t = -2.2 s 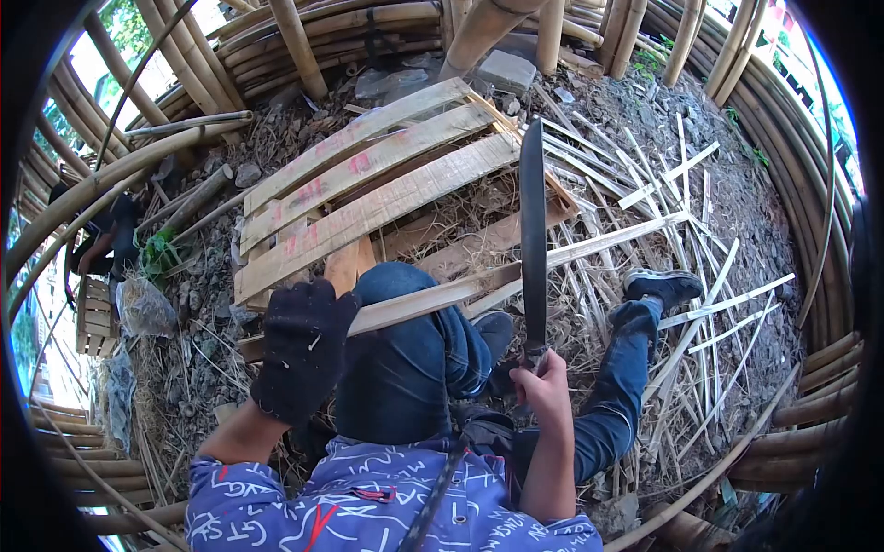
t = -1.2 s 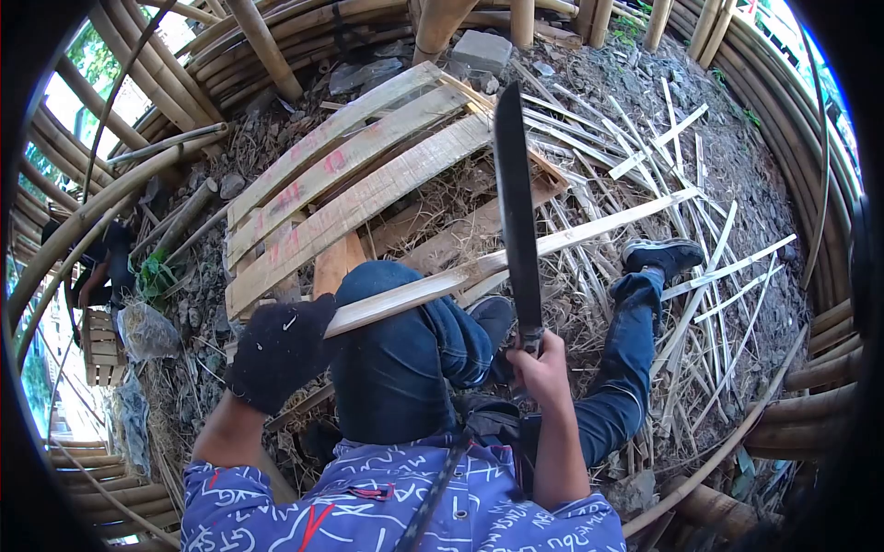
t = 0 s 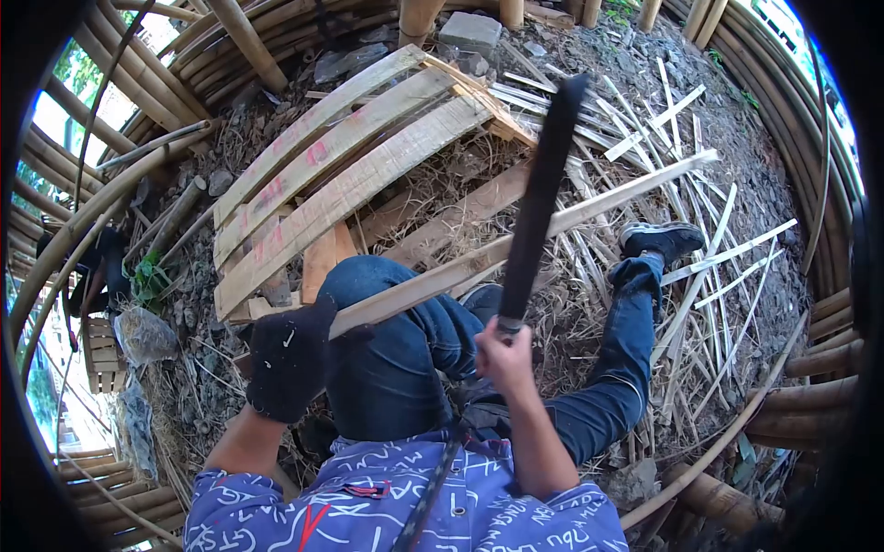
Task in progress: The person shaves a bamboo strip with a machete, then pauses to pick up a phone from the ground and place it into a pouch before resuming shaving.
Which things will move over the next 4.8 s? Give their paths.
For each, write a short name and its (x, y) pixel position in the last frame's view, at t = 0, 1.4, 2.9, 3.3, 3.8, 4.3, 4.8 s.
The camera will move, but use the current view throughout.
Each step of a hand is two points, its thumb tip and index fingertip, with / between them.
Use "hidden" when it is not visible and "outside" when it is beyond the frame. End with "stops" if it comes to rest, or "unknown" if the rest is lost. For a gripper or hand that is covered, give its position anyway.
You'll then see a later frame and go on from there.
machete: (536, 214) (499, 219) (529, 223) (468, 240) (476, 250) (487, 221) (452, 233)
long bamboo strip: (483, 258) (470, 265) (464, 265) (488, 254) (445, 285) (470, 293) (477, 283)
left hand: (367, 331)/(328, 317) (365, 330)/(325, 315) (366, 326)/(328, 311) (366, 326)/(329, 317) (335, 346)/(303, 322) (347, 349)/(328, 319) (357, 343)/(330, 317)
right hand: (481, 330)/(491, 338) (476, 346)/(489, 346) (492, 351)/(501, 353) (479, 365)/(492, 366) (471, 369)/(482, 376) (477, 361)/(490, 364) (485, 343)/(514, 324)

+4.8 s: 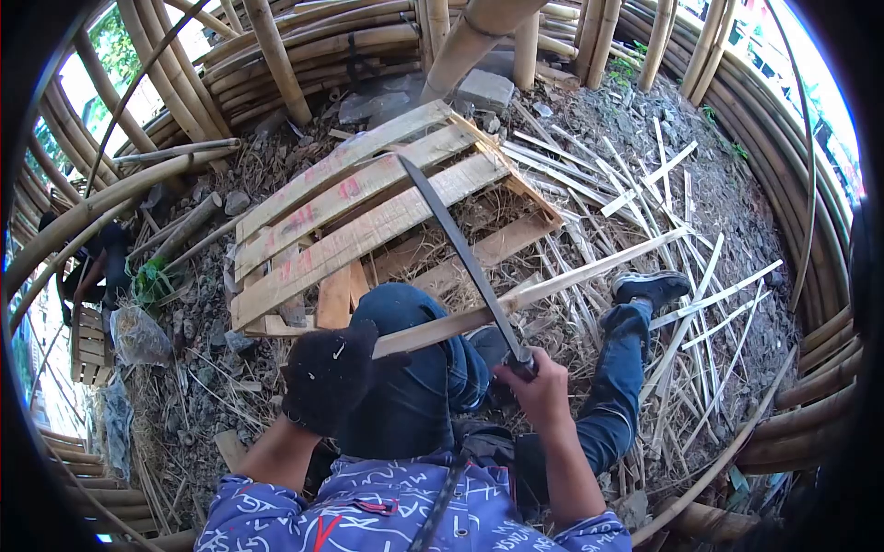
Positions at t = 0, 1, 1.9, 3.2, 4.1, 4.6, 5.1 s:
machete: (472, 269) (455, 271) (451, 263) (508, 267) (475, 273) (460, 284) (478, 276)
long bamboo strip: (497, 308) (508, 296) (510, 297) (497, 295) (503, 287) (505, 292) (513, 287)
left hand: (387, 355)/(369, 327) (409, 356)/(370, 347) (405, 352)/(362, 347) (407, 346)/(364, 341) stops
right hand: (496, 365)/(521, 350) (487, 367)/(514, 368) (488, 357)/(515, 361) (515, 357)/(530, 366) (493, 368)/(500, 369) (487, 378)/(505, 381) (502, 364)/(522, 367)

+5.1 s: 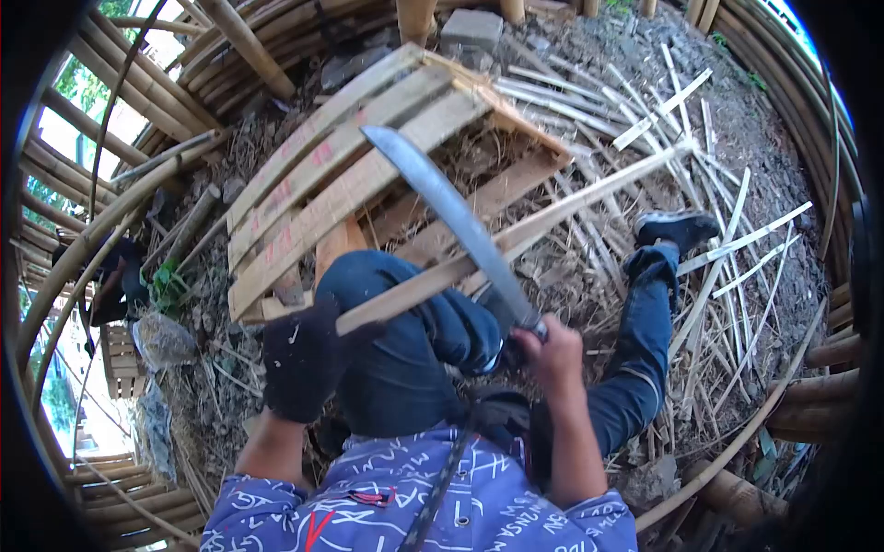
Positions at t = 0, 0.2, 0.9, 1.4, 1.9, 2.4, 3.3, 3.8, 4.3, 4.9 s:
machete: (467, 230) (446, 237) (470, 227) (439, 233) (467, 222) (404, 199) (464, 151) (508, 153) (523, 160) (494, 196)
long bamboo strip: (500, 243) (489, 247) (495, 245) (488, 251) (496, 241) (500, 244) (491, 217) (505, 210) (511, 222) (488, 250)
dark blue smartphone: hidden hidden hidden hidden (579, 327) (579, 327) (564, 335) (570, 348) (592, 443) (576, 457)
left hand: (379, 326)/(335, 321) (380, 320)/(337, 318) (380, 321)/(338, 314) (381, 324)/(338, 319) (367, 321)/(330, 299) (362, 326)/(335, 299) (556, 331)/(553, 312) (567, 341)/(567, 317) (563, 438)/(574, 416) (554, 455)/(565, 437)
right hand: (503, 331)/(528, 332) (485, 341)/(512, 343) (497, 324)/(517, 330) (489, 322)/(515, 327) (488, 320)/(510, 332) (446, 314)/(462, 295) (404, 262)/(408, 263) (426, 248)/(429, 251) (424, 255)/(428, 254) (410, 281)/(413, 282)

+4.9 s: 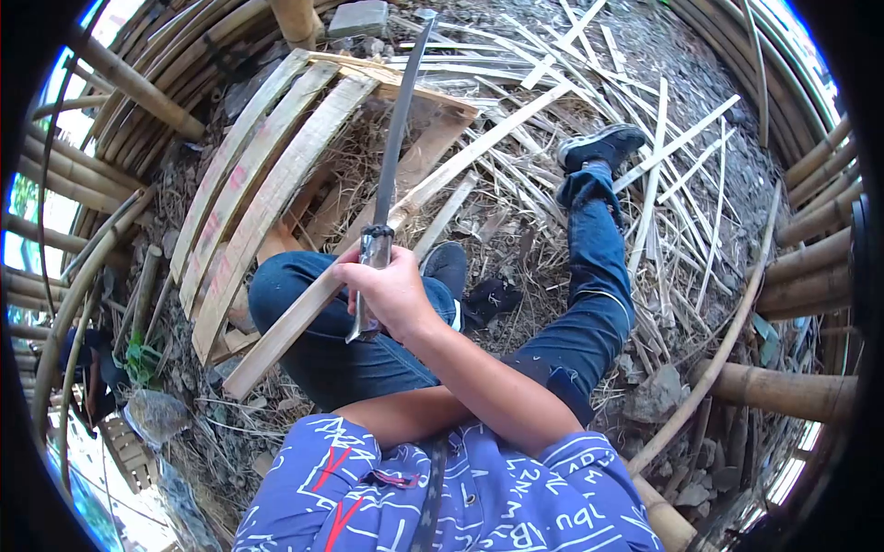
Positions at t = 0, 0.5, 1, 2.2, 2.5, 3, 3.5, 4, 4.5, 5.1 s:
machete: (391, 159) (383, 155) (387, 170) (411, 204) (409, 195) (390, 189) (398, 190) (372, 202) (463, 184) (394, 193)
long bamboo strip: (401, 211) (394, 208) (408, 211) (429, 202) (429, 198) (426, 200) (433, 191) (440, 204) (442, 194) (433, 190)
dark blue smartphone: (570, 392) (561, 382) (540, 371) stops
left hand: (548, 397)/(554, 376) (495, 388)/(501, 369) (310, 334)/(283, 294) (335, 312)/(309, 305) (327, 308)/(303, 303) (336, 308)/(306, 311) (340, 305)/(312, 304) (338, 317)/(317, 306) (330, 322)/(317, 293) (331, 308)/(314, 299)
right hand: (335, 263)/(339, 264) (331, 257)/(335, 257) (348, 272)/(350, 268) (459, 288)/(479, 287) (454, 276)/(475, 279) (450, 267)/(476, 271) (466, 268)/(482, 269) (435, 294)/(456, 299) (489, 251)/(501, 276) (458, 252)/(490, 253)

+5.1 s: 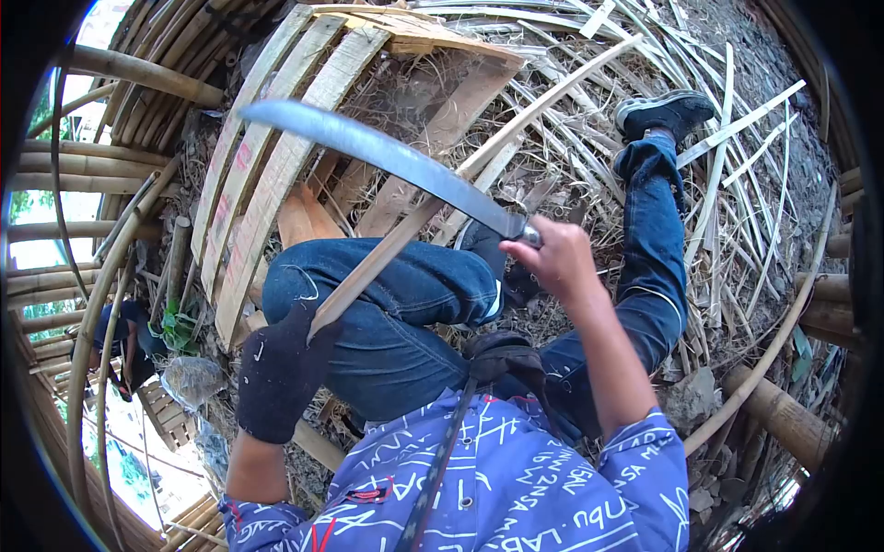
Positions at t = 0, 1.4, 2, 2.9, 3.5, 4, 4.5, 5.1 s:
machete: (417, 171) (432, 148) (432, 149) (548, 125) (594, 177) (576, 155) (576, 187) (576, 187)
long bamboo strip: (463, 175) (447, 175) (451, 170) (473, 169) (466, 162) (454, 173) (455, 183) (451, 201)
right hand: (494, 247)/(534, 245) (495, 243)/(536, 243) (500, 246)/(538, 244) (563, 213)/(577, 234) (575, 234)/(570, 260) (572, 212)/(583, 211) (589, 381)/(597, 338) (592, 405)/(602, 391)

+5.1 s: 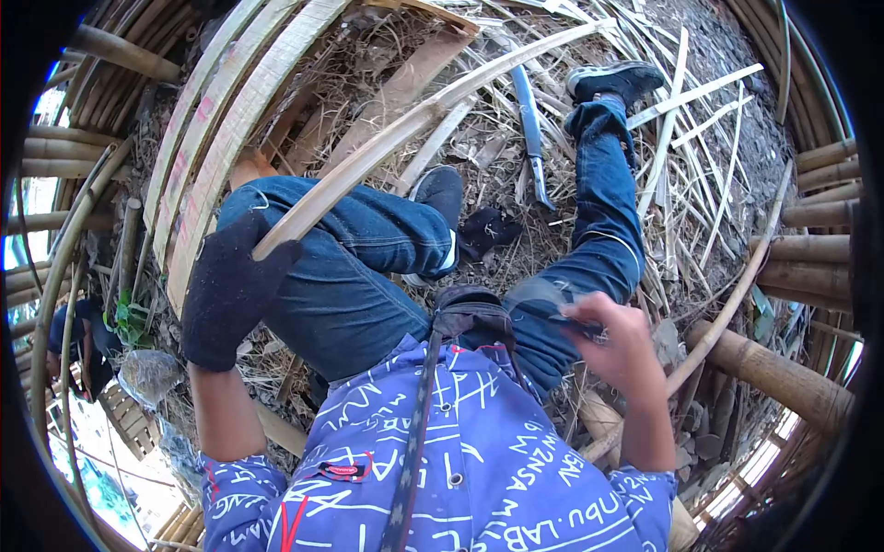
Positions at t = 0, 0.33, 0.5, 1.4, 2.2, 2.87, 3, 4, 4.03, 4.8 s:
machete: (530, 131) (530, 131) (530, 131) (530, 131) (530, 131) (533, 114) (533, 110) (441, 65) (439, 70) (522, 51)
long bamboo strip: (417, 117) (416, 118) (415, 120) (419, 118) (420, 116) (433, 106) (430, 110) (409, 122) (408, 122) (402, 124)
dark blue smartphone: (555, 312) (508, 320) (517, 327) (488, 316) hidden hidden hidden hidden hidden hidden
left hand: (292, 242)/(269, 243) (291, 243)/(270, 241) (293, 244)/(272, 241) (292, 241)/(275, 236) (293, 243)/(271, 238) (270, 266)/(248, 262) (279, 259)/(252, 261) (278, 260)/(249, 257) stops
right hand: (568, 328)/(577, 310) (528, 330)/(519, 310) (532, 334)/(522, 316) (508, 320)/(497, 306) (668, 316)/(676, 306) (529, 175)/(543, 170) (535, 172)/(549, 170) (461, 189)/(465, 194) (455, 192)/(460, 198) (509, 168)/(511, 164)

